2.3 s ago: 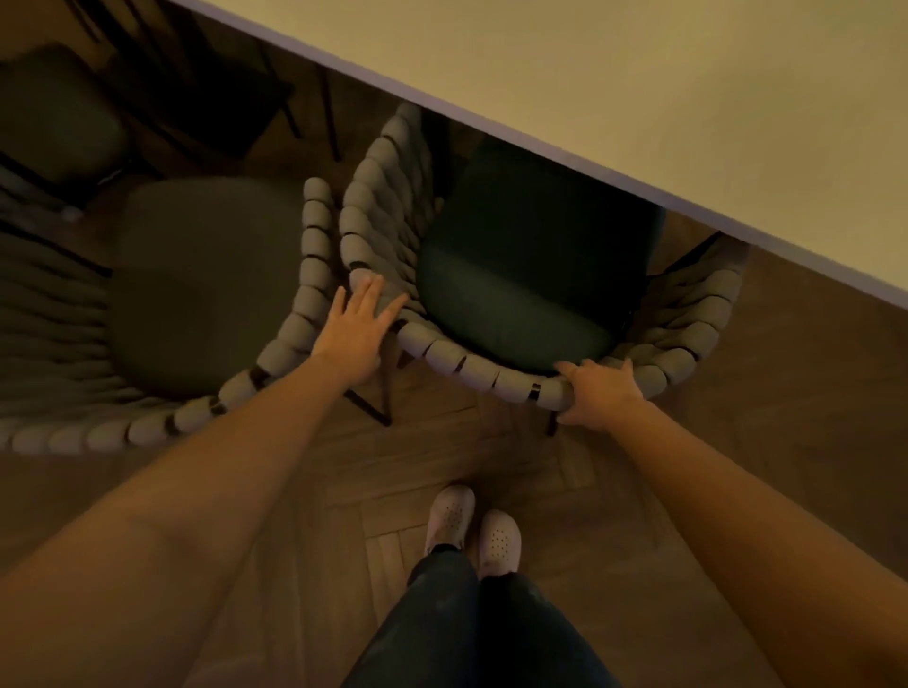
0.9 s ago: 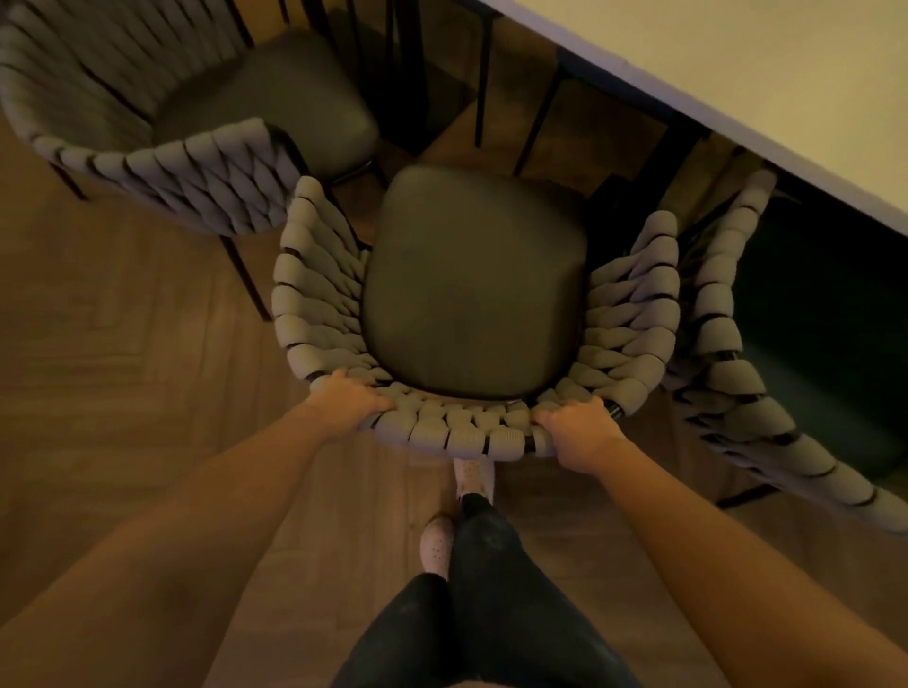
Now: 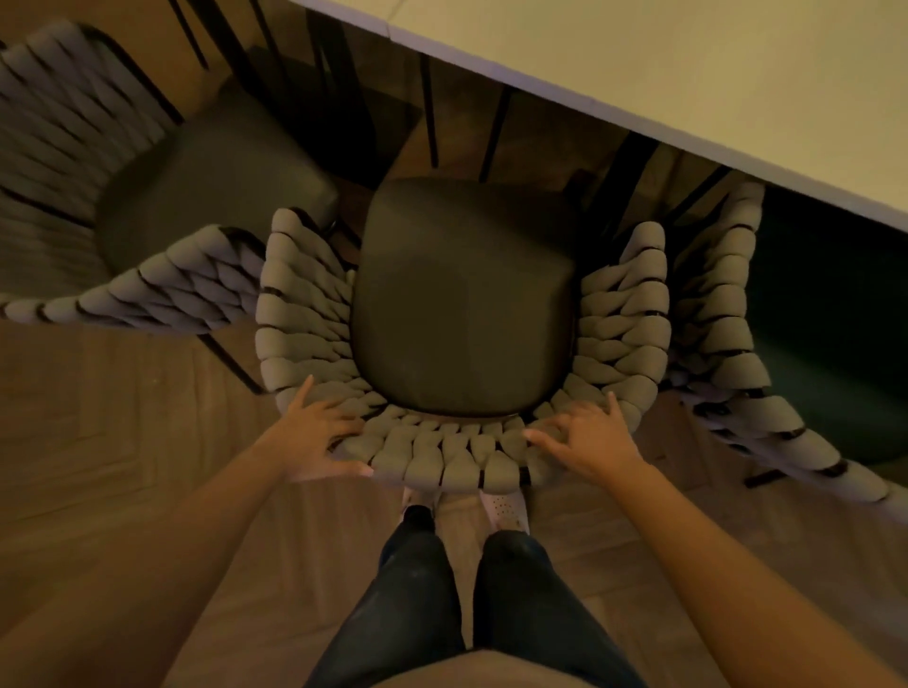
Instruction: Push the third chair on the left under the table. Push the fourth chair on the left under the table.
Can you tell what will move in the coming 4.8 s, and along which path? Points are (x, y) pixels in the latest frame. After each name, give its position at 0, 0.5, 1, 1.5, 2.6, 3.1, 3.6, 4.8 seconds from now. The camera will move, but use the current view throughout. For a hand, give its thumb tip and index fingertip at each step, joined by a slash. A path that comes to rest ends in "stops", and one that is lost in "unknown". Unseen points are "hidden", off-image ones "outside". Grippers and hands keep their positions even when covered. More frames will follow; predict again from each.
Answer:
woven chair with olive-grey seat: (465, 329) (458, 329) (472, 306) (494, 284) (514, 243) (525, 226) stops
woven chair with olive-grey seat: (163, 213) (163, 213) (163, 213) (163, 213) (163, 213) (163, 213) (163, 213) (238, 198)
left hand: (373, 471)/(368, 425) (303, 359)/(259, 364) (313, 340)/(274, 345) (343, 268)/(298, 260) (387, 165)/(349, 155) (355, 262)/(327, 245) (116, 328)/(97, 303) (81, 270)/(104, 260)
right hand: (524, 432)/(546, 428) (597, 417)/(603, 427) (622, 387)/(638, 390) (614, 380)/(628, 397) (608, 302)/(630, 329) (464, 314)/(510, 341) (205, 309)/(251, 261) (239, 237)/(229, 231)

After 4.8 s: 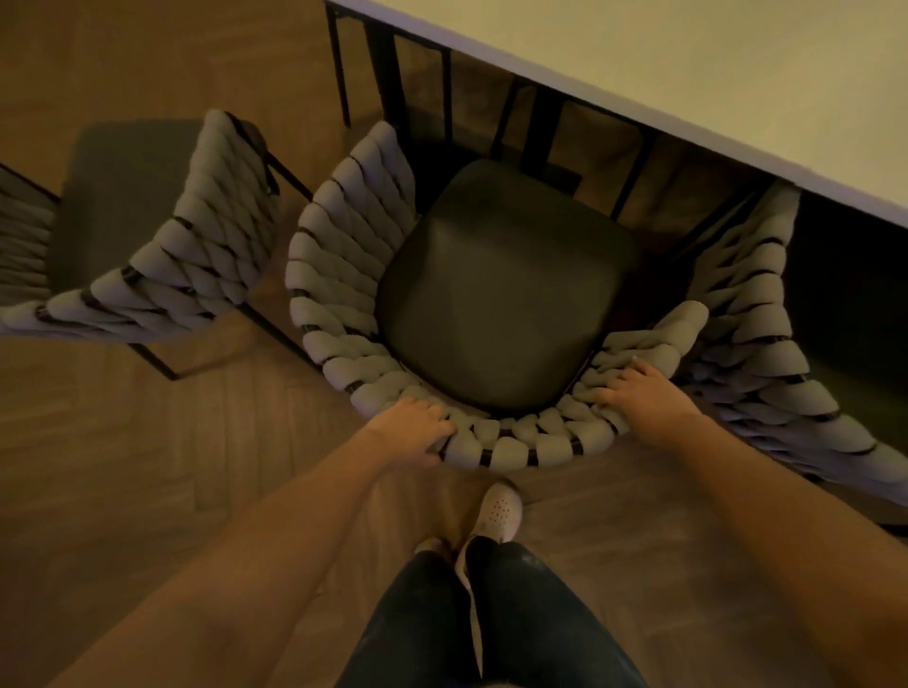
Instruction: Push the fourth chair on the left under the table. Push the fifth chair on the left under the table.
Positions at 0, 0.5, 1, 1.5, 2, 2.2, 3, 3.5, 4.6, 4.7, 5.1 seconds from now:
woven chair with olive-grey seat: (482, 305) (501, 313) (501, 318) (504, 307) (504, 283) (509, 275) (540, 231) (541, 224) (467, 182) stops
left hand: (445, 449)/(452, 428) (384, 405)/(413, 387) (358, 366)/(391, 364) (367, 342)/(389, 342) (370, 304)/(393, 307) (383, 305)/(400, 305) (447, 252)/(468, 251) (429, 250)/(457, 235) (10, 351)/(11, 290) outside/(4, 297) outside
right hand: (620, 408)/(587, 391) (579, 466)/(568, 427) (485, 444)/(477, 419) (487, 424)/(483, 400) (481, 388)/(474, 367) (495, 378)/(487, 355) (571, 307)/(556, 289) (556, 312)/(546, 294) (86, 315)/(64, 262) (76, 314)/(59, 276) (75, 309)/(95, 308)

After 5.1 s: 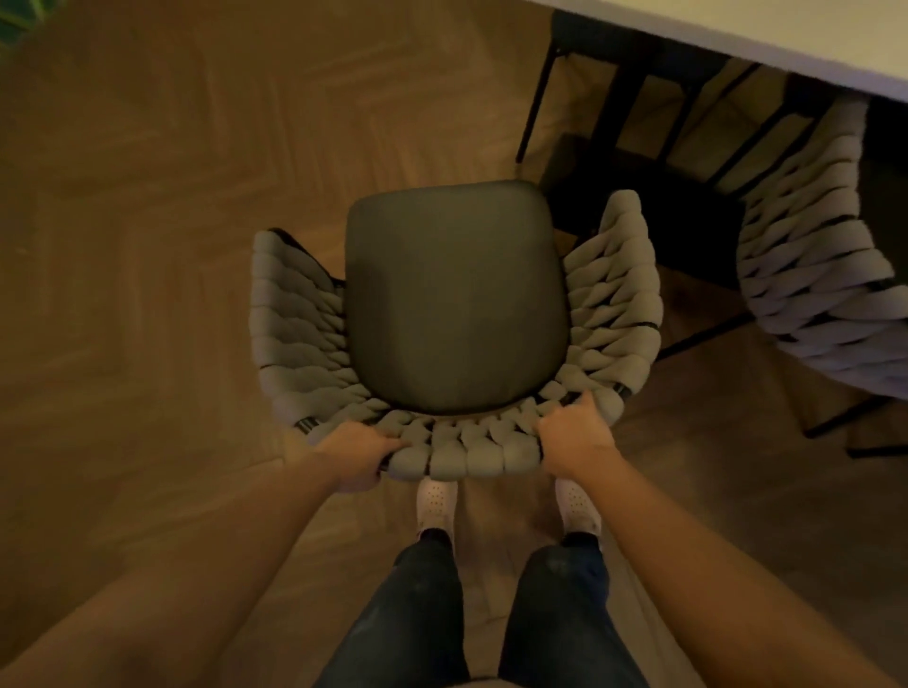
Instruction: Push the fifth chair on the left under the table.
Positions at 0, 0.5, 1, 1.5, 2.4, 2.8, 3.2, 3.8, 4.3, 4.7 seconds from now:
woven chair with olive-grey seat: (457, 326) (493, 293) (516, 270) (518, 267) (542, 249) (569, 225) (593, 201) (597, 198) (619, 192) (619, 192)
left hand: (383, 464)/(410, 439) (408, 391)/(435, 381) (425, 341)/(452, 337) (408, 281)/(385, 239) (428, 261)/(402, 267) (455, 198)/(425, 201) (487, 139)/(453, 146) (495, 132)/(457, 143) (501, 128)/(467, 122) (423, 93)/(404, 84)
right hand: (546, 438)/(545, 430) (565, 398)/(568, 403) (576, 355)/(579, 355) (661, 317)/(719, 298) (717, 280)/(741, 284) (717, 268)/(738, 281) (716, 230)/(743, 256) (730, 231)/(750, 250) (659, 215)/(728, 200) (482, 103)/(508, 65)

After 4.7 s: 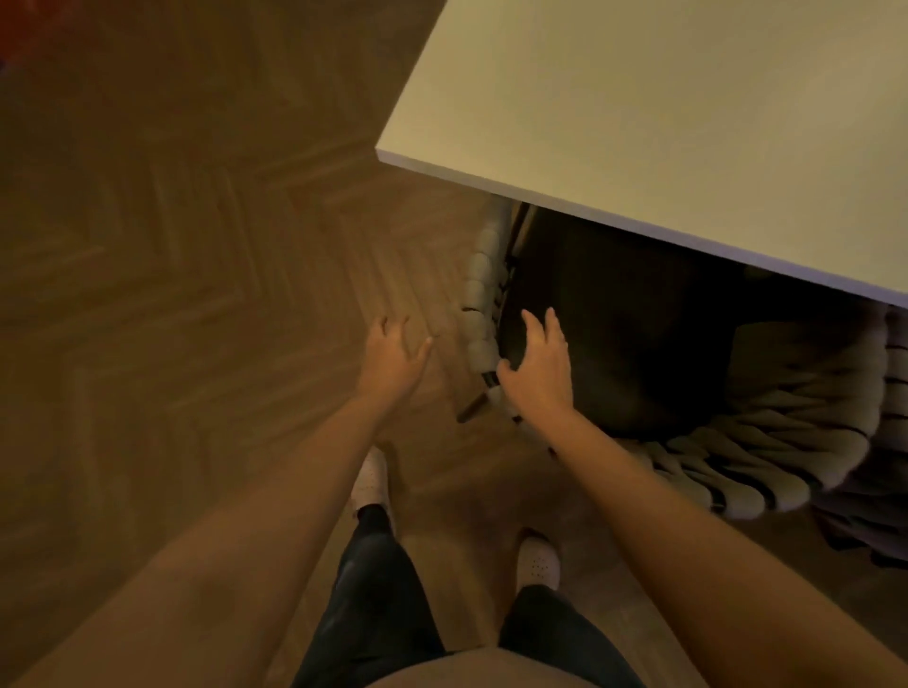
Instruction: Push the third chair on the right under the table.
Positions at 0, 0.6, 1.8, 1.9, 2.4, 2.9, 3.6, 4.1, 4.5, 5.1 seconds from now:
woven chair with dark green seat: hidden outside outside outside outside outside outside (675, 5) (660, 2) (635, 37)
left hand: (428, 338)/(402, 315) (290, 174)/(298, 138) outside outside outside outside outside outside outside outside
right hand: (502, 356)/(527, 307) (340, 159)/(350, 116) outside outside outside outside outside outside outside outside

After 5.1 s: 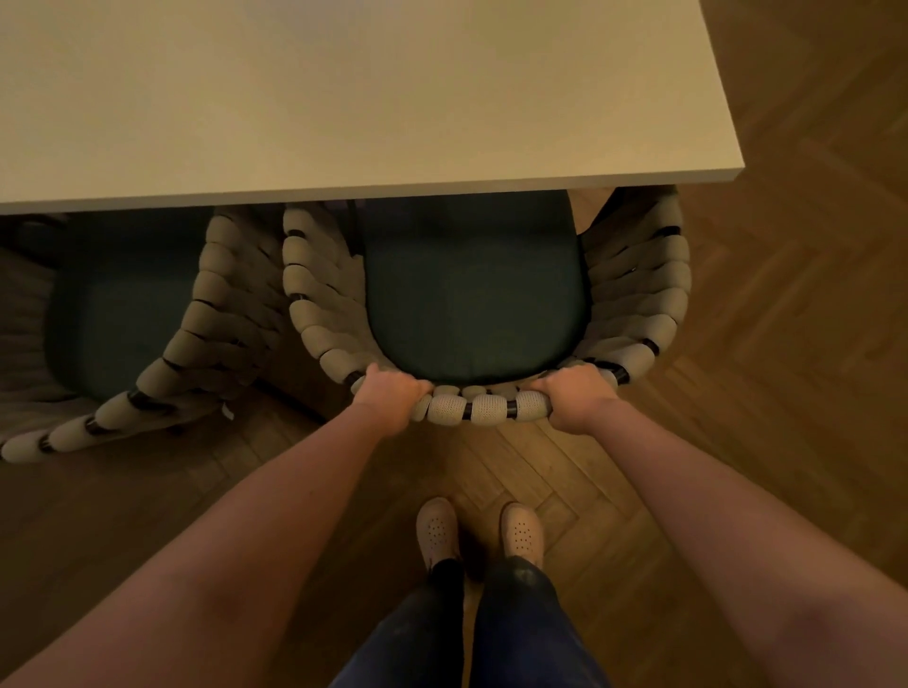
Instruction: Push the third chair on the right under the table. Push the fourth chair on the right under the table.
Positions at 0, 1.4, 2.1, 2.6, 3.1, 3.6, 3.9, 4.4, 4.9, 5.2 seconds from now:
woven chair with dark green seat: (128, 319) (128, 319) (128, 319) (128, 319) (49, 325) (92, 330) (88, 345) (102, 338) (144, 320) (154, 317)
left hand: (407, 412)/(427, 387) (386, 418)/(410, 375) (124, 471)/(103, 400) outside outside outside outside outside outside outside
right hand: (547, 404)/(519, 387) (528, 420)/(511, 404) (198, 452)/(185, 376) (11, 451)/outside outside (32, 449)/(37, 426) (25, 491)/(27, 464) (61, 469)/(57, 455) (95, 437)/(89, 421) (85, 442)/(88, 422)

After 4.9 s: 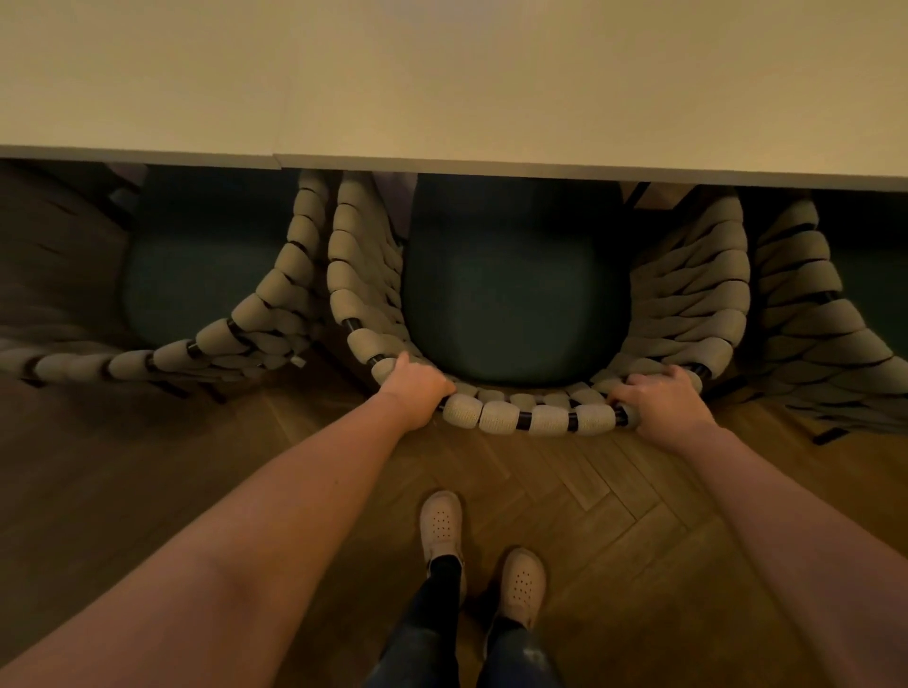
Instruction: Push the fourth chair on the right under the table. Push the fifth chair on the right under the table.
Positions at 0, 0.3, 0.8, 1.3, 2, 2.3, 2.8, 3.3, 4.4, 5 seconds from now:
woven chair with dark green seat: (522, 301) (524, 299) (534, 287) (534, 287) hidden hidden hidden hidden hidden hidden
left hand: (428, 397)/(446, 390) (428, 403)/(450, 383) (347, 447)/(364, 380) (12, 549)/(23, 477) outside outside outside outside outside outside
right hand: (622, 419)/(604, 402) (616, 424)/(602, 402) (456, 459)/(455, 373) (91, 493)/(88, 410) outside outside outside outside outside outside

